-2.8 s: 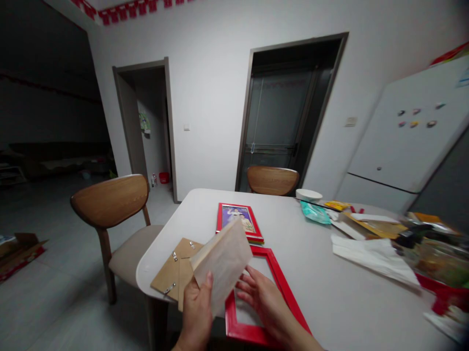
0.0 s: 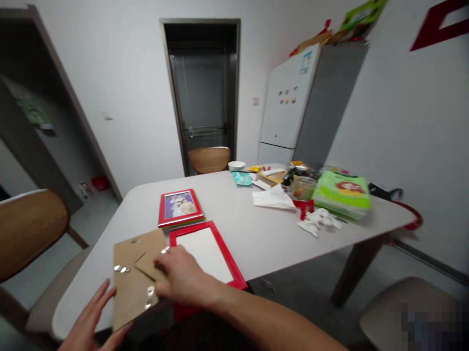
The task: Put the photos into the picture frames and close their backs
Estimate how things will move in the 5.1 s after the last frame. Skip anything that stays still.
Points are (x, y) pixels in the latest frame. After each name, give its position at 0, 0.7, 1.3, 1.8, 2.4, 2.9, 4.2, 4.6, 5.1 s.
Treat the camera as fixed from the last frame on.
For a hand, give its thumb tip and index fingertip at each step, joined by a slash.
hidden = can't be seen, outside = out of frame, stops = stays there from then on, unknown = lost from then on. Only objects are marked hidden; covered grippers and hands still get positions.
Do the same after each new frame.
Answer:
wedding photo print: (206, 253) hidden hidden hidden hidden hidden hidden (214, 230) (252, 228)
brown backing board: (138, 276) (195, 264) (196, 265) (196, 265) (196, 265) (196, 265) (201, 261) hidden hidden
red picture frame: (205, 261) (205, 261) (205, 261) (205, 261) (205, 261) (205, 261) (207, 261) (213, 236) (253, 230)
left hand: (131, 321)/(124, 290) (199, 309)/(197, 289) (204, 316)/(197, 297) (205, 315)/(198, 293) (204, 315)/(195, 291) (206, 326)/(196, 301) (208, 311)/(204, 284) (208, 264)/(190, 242) (239, 253)/(235, 233)
right hand: (157, 288)/(159, 273) (213, 272)/(208, 264) (213, 255)/(211, 251) (212, 280)/(204, 275) (215, 309)/(202, 294) (183, 268)/(183, 272) (222, 234)/(221, 231) (223, 235)/(222, 227) (255, 213)/(253, 210)

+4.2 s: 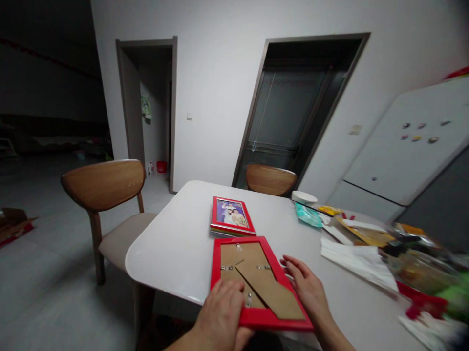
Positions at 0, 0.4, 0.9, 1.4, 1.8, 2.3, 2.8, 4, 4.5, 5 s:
wedding photo print: hidden (274, 254) (311, 277) stops
red picture frame: (252, 281) (270, 261) (313, 280) stops
red frame with purple photo: (232, 214) (232, 214) (232, 214) (232, 214) (238, 220) (240, 265) (234, 281) (230, 279) stops
left hand: (251, 334)/(251, 303) (280, 291)/(260, 256) (293, 296)/(294, 271) (229, 233)/(230, 217) (228, 242)/(230, 233) (241, 253)/(239, 238) (208, 273)/(203, 247) (206, 281)/(204, 253) stops
right hand: (280, 263)/(276, 259) (285, 266)/(281, 256) (324, 261)/(319, 256) (268, 231)/(267, 229) (257, 227)/(254, 229) (256, 306)/(245, 273) (207, 322)/(199, 288) (247, 265)/(242, 262) (213, 258)/(212, 262) (225, 248)/(223, 245)

